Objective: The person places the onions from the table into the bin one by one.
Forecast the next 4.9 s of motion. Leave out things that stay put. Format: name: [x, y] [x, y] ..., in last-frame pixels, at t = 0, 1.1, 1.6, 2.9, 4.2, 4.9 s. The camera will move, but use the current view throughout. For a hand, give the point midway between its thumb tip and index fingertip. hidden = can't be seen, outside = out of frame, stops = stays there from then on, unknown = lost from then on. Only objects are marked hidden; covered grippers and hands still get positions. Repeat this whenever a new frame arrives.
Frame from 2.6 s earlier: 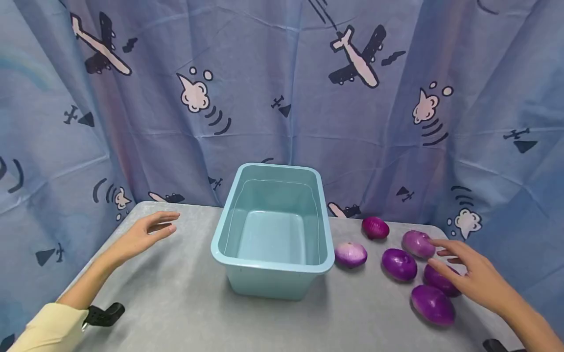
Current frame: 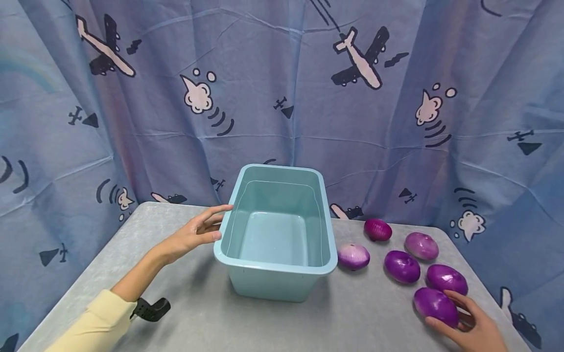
purple onion: [436, 308] [431, 301] [428, 279] [386, 224] [333, 206] [272, 262]
right hand: [443, 303] [440, 293] [439, 274] [396, 221] [344, 205] [344, 208]

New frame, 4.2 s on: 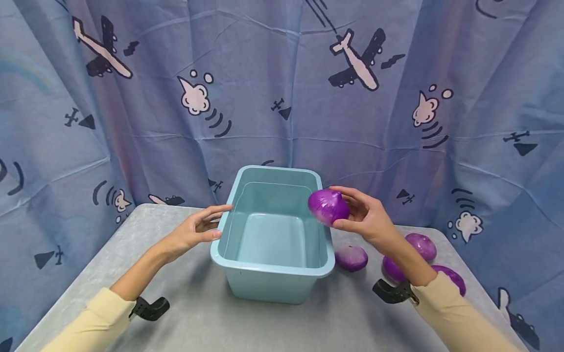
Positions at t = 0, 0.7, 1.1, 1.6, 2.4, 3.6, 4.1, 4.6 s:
purple onion: [329, 206] [266, 264] stops
right hand: [341, 206] [341, 209] [359, 218] [378, 232] [403, 246] [381, 250] [370, 252] [363, 254]

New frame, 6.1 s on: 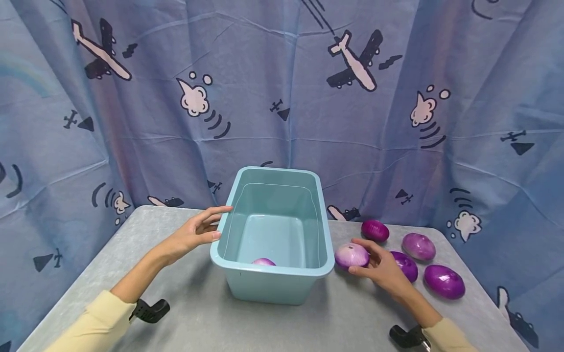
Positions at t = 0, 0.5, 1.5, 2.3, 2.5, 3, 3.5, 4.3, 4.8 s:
purple and white onion: [352, 256] [361, 242] [366, 212] [326, 199] [317, 199] [285, 248] stops
right hand: [360, 253] [371, 239] [376, 209] [337, 196] [327, 197] [331, 197] [360, 214] [397, 236] [413, 242]

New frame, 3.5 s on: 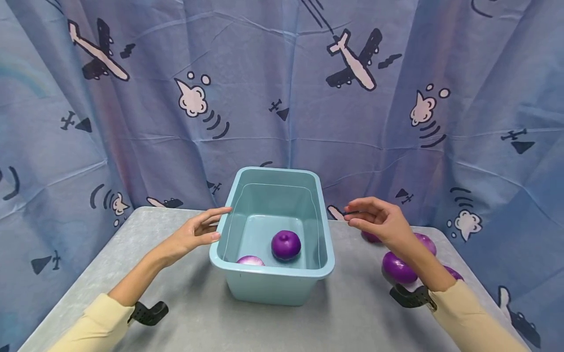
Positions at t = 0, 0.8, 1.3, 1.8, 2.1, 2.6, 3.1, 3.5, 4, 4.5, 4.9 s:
purple onion: [453, 276] [453, 276] [453, 276] [453, 276] [453, 276] [453, 276] [453, 276] [453, 276] [438, 282] [442, 279] [440, 272]
right hand: [360, 214] [398, 236] [414, 242] [430, 249] [451, 252] [467, 261] [464, 266] [457, 269] [449, 273] [454, 270] [452, 264]

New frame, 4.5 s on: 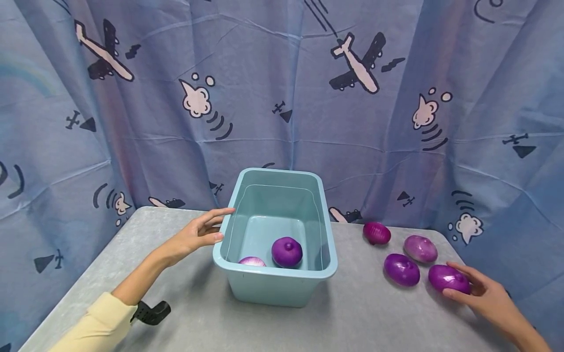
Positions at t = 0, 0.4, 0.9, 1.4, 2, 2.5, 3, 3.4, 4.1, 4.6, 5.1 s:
purple onion: [449, 281] [449, 274] [439, 263] [420, 256] [401, 242] [383, 228] [369, 213] [353, 211] [325, 207] [309, 237] [294, 266]
right hand: [455, 273] [454, 266] [445, 256] [427, 249] [407, 236] [390, 223] [376, 208] [361, 205] [333, 205] [326, 204] [348, 213]

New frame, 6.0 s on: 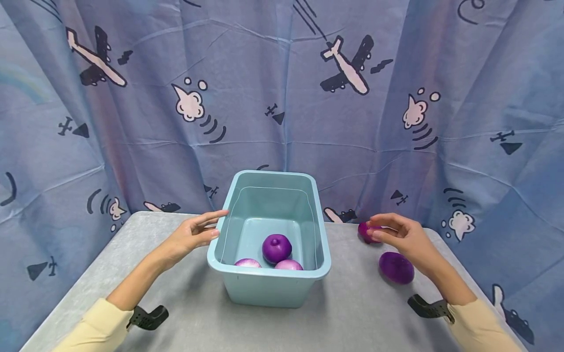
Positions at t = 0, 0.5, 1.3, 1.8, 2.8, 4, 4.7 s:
purple onion: [397, 268] [397, 268] [397, 268] [397, 268] [392, 267] [388, 249] [376, 233]
right hand: [381, 228] [401, 235] [424, 257] [419, 264] [401, 261] [398, 244] [389, 228]

